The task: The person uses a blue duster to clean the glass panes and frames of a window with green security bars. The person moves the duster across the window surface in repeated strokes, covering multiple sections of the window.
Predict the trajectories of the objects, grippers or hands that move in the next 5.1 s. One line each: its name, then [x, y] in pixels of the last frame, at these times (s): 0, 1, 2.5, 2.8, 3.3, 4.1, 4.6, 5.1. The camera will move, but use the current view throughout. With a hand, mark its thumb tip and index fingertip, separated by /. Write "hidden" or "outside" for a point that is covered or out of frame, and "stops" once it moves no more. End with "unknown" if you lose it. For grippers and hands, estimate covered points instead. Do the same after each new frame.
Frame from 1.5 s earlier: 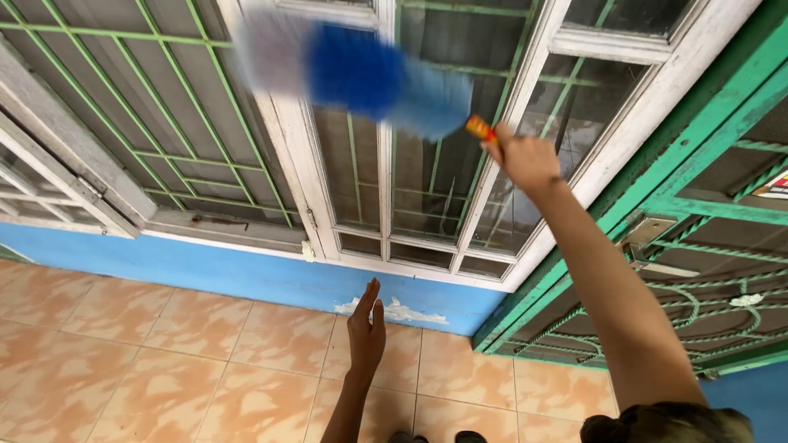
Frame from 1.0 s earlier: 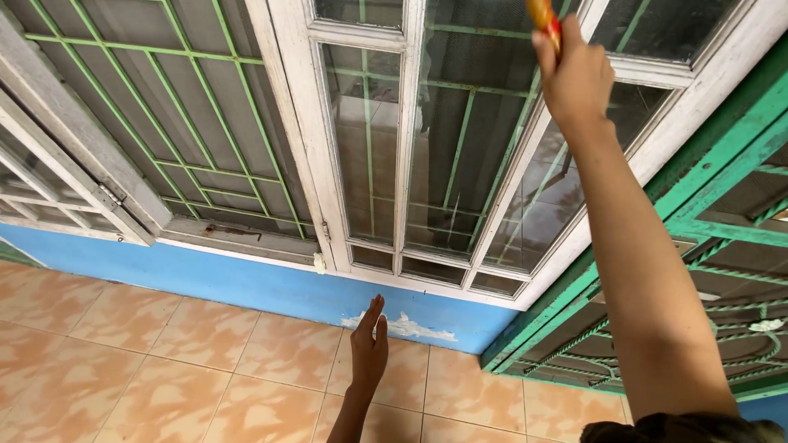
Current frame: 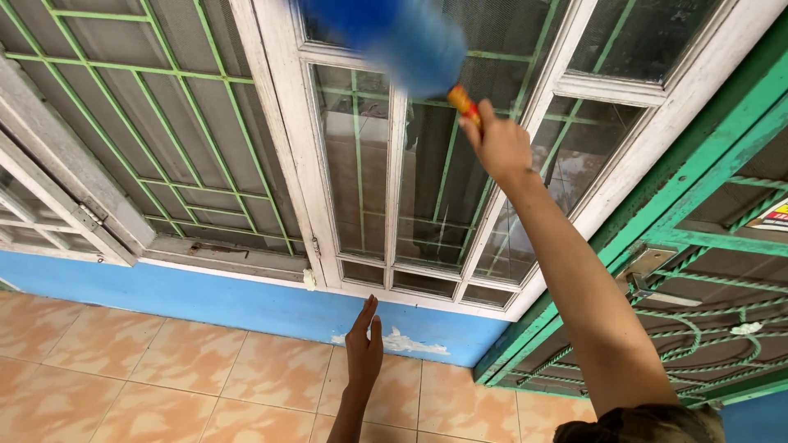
blue duster: [400, 39] [362, 143] [400, 226] [376, 108] [355, 123] [322, 48] outside [407, 190]
left hand: [377, 317]/[374, 298] [380, 320]/[378, 299] [376, 330]/[376, 309] [379, 331]/[379, 312] [379, 329]/[378, 310] [355, 336]/[354, 316] [358, 343]/[357, 322] [405, 356]/[403, 336]
right hand: [461, 120]/[481, 121] [472, 168]/[494, 155] [475, 227]/[487, 212] [473, 191]/[492, 191] [467, 157]/[492, 154] [457, 96]/[484, 88] [470, 76]/[490, 77] [503, 210]/[512, 189]

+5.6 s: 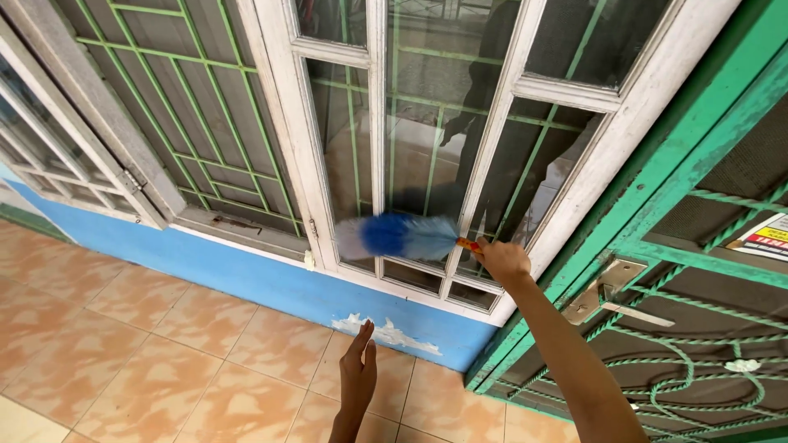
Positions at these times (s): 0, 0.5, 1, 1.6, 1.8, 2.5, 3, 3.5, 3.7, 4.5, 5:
blue duster: [404, 237] [419, 262] [405, 260] [328, 59] outside [346, 189] outside outside outside [307, 145] [318, 74]
left hand: [371, 343]/[373, 323] [370, 359]/[370, 339] [376, 376]/[376, 357] [343, 306]/[344, 290] [337, 286]/[338, 270] [336, 275]/[339, 261] [336, 262]/[341, 247] [334, 260]/[338, 247] [329, 259]/[334, 245] [326, 269]/[330, 256] [330, 284]/[333, 271]
right hand: [473, 254]/[483, 243] [484, 281]/[495, 274] [470, 289]/[479, 273] [429, 113]/[452, 115] [430, 2]/[455, 22] [413, 191]/[437, 186] [396, 89]/[418, 88] outside [388, 22]/[409, 27] [393, 174]/[411, 172] [399, 162]/[414, 164]

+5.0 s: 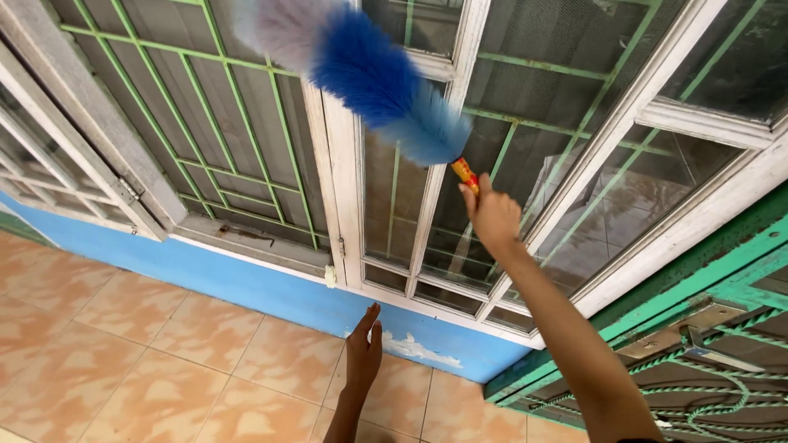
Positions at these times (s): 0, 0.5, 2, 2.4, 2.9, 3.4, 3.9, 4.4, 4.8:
blue duster: [369, 81] [374, 250] [386, 294] [385, 290] [403, 292] [410, 217] [437, 264] [453, 248] [453, 230]
left hand: [378, 323]/[378, 306] [379, 363]/[378, 343] [353, 344]/[354, 329] [356, 338]/[358, 324] [372, 347]/[374, 333] [404, 355]/[404, 339] [429, 363]/[427, 346] [450, 373]/[448, 355] [451, 370]/[449, 351]
right hand: [462, 187]/[478, 187] [444, 276]/[458, 279] [438, 314]/[447, 310] [440, 313]/[449, 312] [460, 319]/[470, 316] [489, 279]/[499, 274] [516, 287]/[526, 289] [534, 293]/[545, 295] [543, 271]/[556, 272]

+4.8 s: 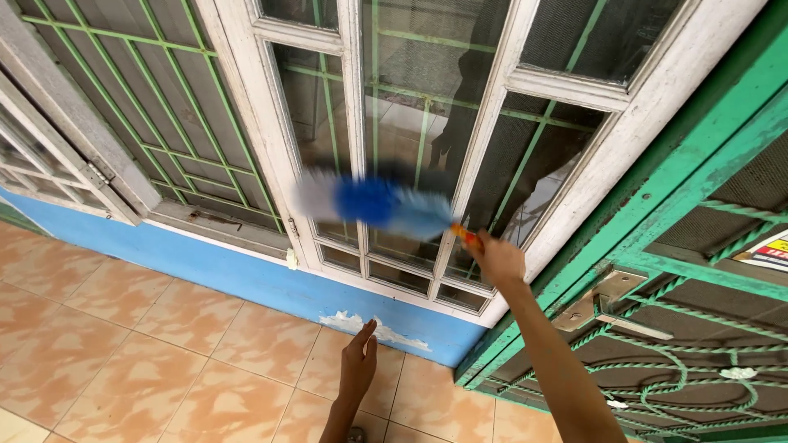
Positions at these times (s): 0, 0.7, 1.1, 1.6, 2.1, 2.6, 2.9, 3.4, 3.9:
blue duster: [382, 206] [394, 131] [499, 1] outside [488, 65] outside [577, 97] [679, 23] [669, 69]
left hand: [373, 337]/[375, 321] [372, 329]/[374, 313] [367, 309]/[371, 294] [379, 292]/[384, 278] [392, 300]/[398, 287] [404, 311]/[410, 296] [422, 328]/[426, 312] [444, 362]/[446, 346] [439, 336]/[444, 319]
right hand: [465, 244]/[481, 246] [487, 209]/[505, 211] [483, 101]/[484, 114] [524, 57]/[538, 83] [474, 204]/[477, 215] [602, 63]/[590, 85] [526, 237]/[524, 254] [607, 141]/[590, 163] [591, 192]/[581, 201]

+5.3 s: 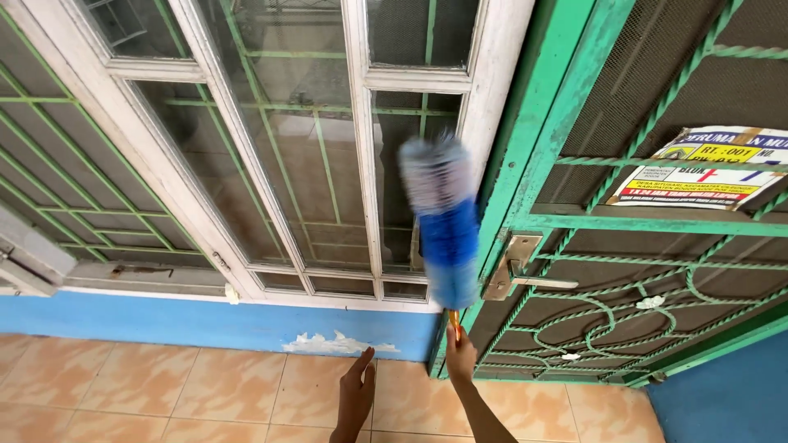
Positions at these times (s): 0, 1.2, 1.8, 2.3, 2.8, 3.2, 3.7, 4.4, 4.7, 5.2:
blue duster: [448, 234] [359, 171] [357, 215] [381, 305] [373, 302] [325, 286] [217, 164] [282, 284] [185, 131] [275, 291]
left hand: [371, 365]/[373, 348] [406, 392]/[401, 373] [399, 411]/[395, 394] [386, 422]/[378, 405] [376, 416]/[368, 400] [336, 369]/[334, 355] [305, 343]/[305, 332] [281, 346]/[284, 334] [276, 345]/[278, 333] [270, 354]/[272, 343]
right hand: [450, 326]/[449, 332] [433, 262]/[443, 262] [437, 283]/[439, 286] [442, 320]/[456, 326] [432, 314]/[449, 320] [392, 306]/[406, 310] [325, 216]/[340, 229] [336, 283]/[353, 287] [284, 212]/[298, 214] [328, 302]/[347, 307]

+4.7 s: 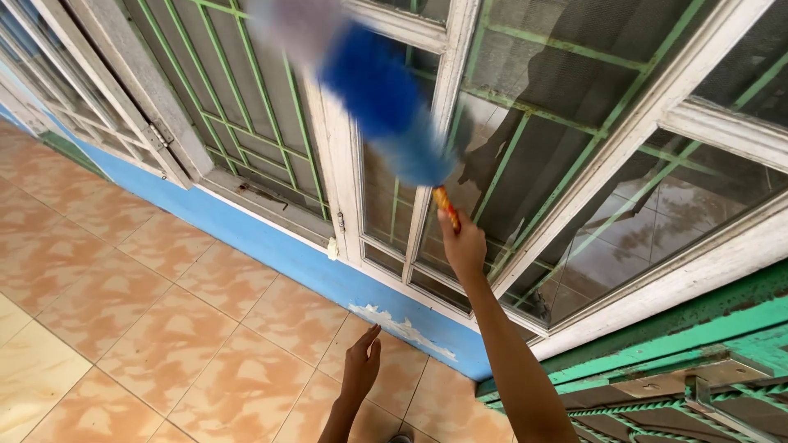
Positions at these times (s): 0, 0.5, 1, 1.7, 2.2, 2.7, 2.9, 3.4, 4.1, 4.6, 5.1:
blue duster: [373, 92] [379, 271] [390, 288] [386, 280] [388, 270] [426, 307] [429, 276] [470, 334] [470, 309] [473, 338] [463, 340]
left hand: [377, 339]/[380, 325] [366, 343]/[369, 330] [365, 341]/[367, 328] [376, 345]/[379, 333] [380, 353]/[383, 341] [409, 383]/[409, 368] [423, 395]/[423, 380] [450, 423]/[448, 404] [473, 442]/[470, 420] [466, 438]/[462, 417] [451, 425]/[448, 405]
right hand: [441, 214]/[447, 215] [428, 304]/[443, 316] [439, 318]/[451, 326] [442, 320]/[452, 325] [448, 320]/[457, 327] [484, 341]/[493, 345] [498, 344]/[508, 351] [533, 385]/[545, 395] [539, 373]/[551, 376] [538, 380]/[552, 385] [520, 381]/[533, 384]

